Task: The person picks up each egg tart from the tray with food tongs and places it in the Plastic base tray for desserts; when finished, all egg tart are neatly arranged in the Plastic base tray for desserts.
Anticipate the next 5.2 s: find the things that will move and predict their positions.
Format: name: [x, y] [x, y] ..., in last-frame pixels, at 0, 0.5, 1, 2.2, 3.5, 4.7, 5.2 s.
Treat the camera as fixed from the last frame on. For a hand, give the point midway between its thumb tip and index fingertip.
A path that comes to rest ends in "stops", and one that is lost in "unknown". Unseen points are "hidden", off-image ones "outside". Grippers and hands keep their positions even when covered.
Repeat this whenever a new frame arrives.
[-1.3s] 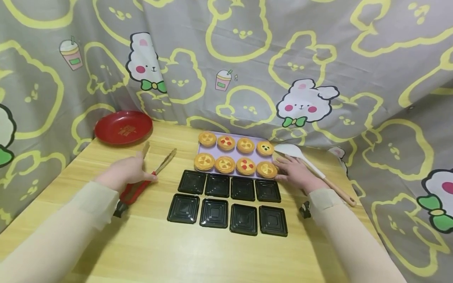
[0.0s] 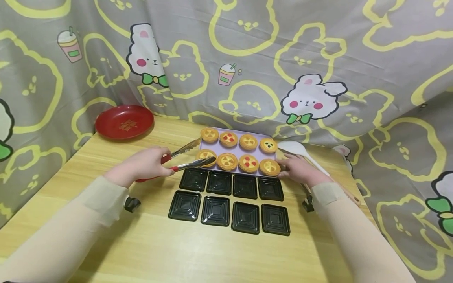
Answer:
red-handled metal tongs: [175, 160] [178, 161] [180, 160] [162, 177] [205, 160] [207, 160] [198, 171]
egg tart with yellow fruit: [206, 158] [206, 158] [206, 158] [194, 174] [196, 177] stops
egg tart with yellow fruit: [227, 162] [227, 162] [227, 162] [227, 162] [227, 162] [228, 161] [224, 174]
left hand: [170, 166] [174, 169] [174, 167] [157, 184] [201, 166] [201, 166] [196, 176]

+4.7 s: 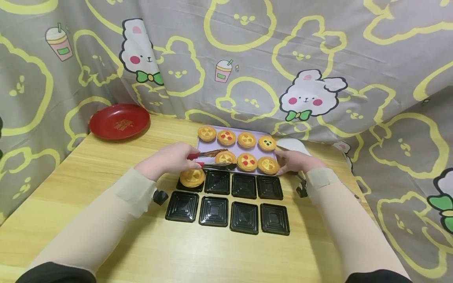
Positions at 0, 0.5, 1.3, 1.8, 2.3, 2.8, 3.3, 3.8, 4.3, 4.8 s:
red-handled metal tongs: [203, 160] [194, 172] [203, 161] [224, 158] [224, 161] [223, 162] [224, 171] [224, 178] stops
egg tart with yellow fruit: [226, 160] [221, 174] [221, 181] stops
egg tart with red fruit: [247, 162] [247, 162] [247, 162] [247, 162] [247, 162] [249, 162] [249, 182] [249, 180] [250, 186] [249, 181]
left hand: [198, 167] [193, 177] [198, 168] [219, 164] [220, 167] [222, 164] [224, 174] [225, 179] stops

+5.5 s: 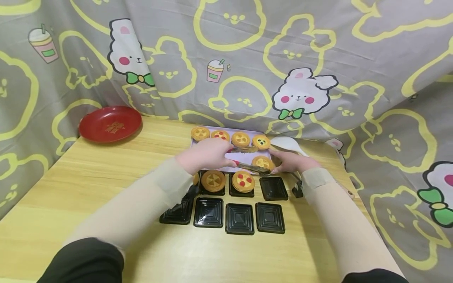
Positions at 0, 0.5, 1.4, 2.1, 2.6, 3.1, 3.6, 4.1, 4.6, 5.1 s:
red-handled metal tongs: [236, 157] [241, 159] [251, 175] [248, 176] [206, 135] [175, 136] [180, 136] [171, 134] [144, 174] [135, 215]
egg tart with yellow fruit: [262, 164] [262, 164] [276, 183] [271, 185] stops
egg tart with yellow fruit: [200, 134] [200, 134] [200, 134] [200, 134] [200, 134] [200, 134] [201, 134] [198, 132] [187, 172] [179, 207]
left hand: [234, 162] [238, 162] [248, 180] [246, 180] [205, 139] [172, 141] [175, 140] [169, 138] [142, 176] [132, 217]

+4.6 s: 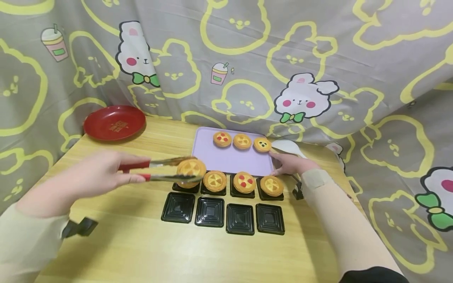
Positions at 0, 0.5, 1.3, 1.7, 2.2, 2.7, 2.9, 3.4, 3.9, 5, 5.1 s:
red-handled metal tongs: [150, 171] [139, 211] [141, 166] [188, 139] [199, 141] [203, 141] [203, 140] [194, 144] [181, 195] [181, 176] [188, 160]
egg tart with yellow fruit: [191, 171] [182, 205] [178, 207] stops
egg tart with red fruit: [222, 139] [222, 139] [222, 139] [222, 139] [222, 139] [223, 139] [223, 138] [221, 141] [218, 199] [212, 211] [212, 211]
left hand: [148, 173] [137, 213] [137, 169] [181, 146] [194, 147] [200, 147] [199, 147] [190, 154] [179, 199] [181, 183] [188, 166]

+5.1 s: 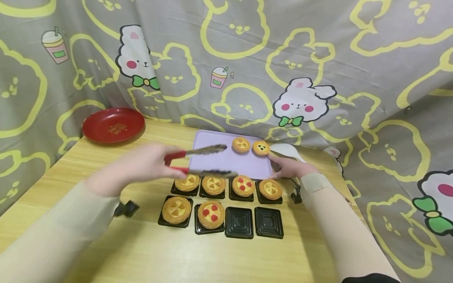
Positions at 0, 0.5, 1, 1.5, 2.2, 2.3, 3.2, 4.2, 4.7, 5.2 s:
red-handled metal tongs: [188, 163] [216, 141] [222, 143] [216, 148] [211, 205] [211, 206] [218, 149] [241, 141] [240, 140] [240, 161]
egg tart with yellow fruit: [241, 145] [241, 145] [242, 145] [243, 150] [243, 217] stops
egg tart with dark berries: [261, 149] [261, 149] [261, 149] [261, 149] [261, 149] [261, 149] [261, 149] [261, 147] [261, 145] [274, 172]
left hand: [188, 169] [213, 147] [219, 149] [213, 155] [205, 209] [204, 211] [215, 158] [238, 143] [236, 143] [239, 168]

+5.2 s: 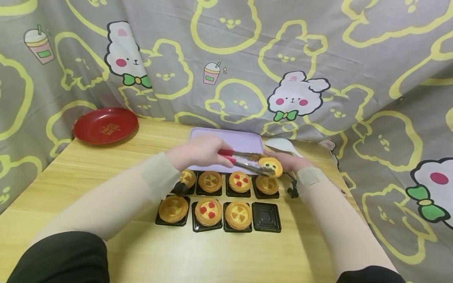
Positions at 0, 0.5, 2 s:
red-handled metal tongs: [234, 158] [235, 196] hidden
egg tart with dark berries: [270, 167] [268, 213] [267, 215]
left hand: [234, 165] [233, 198] unknown

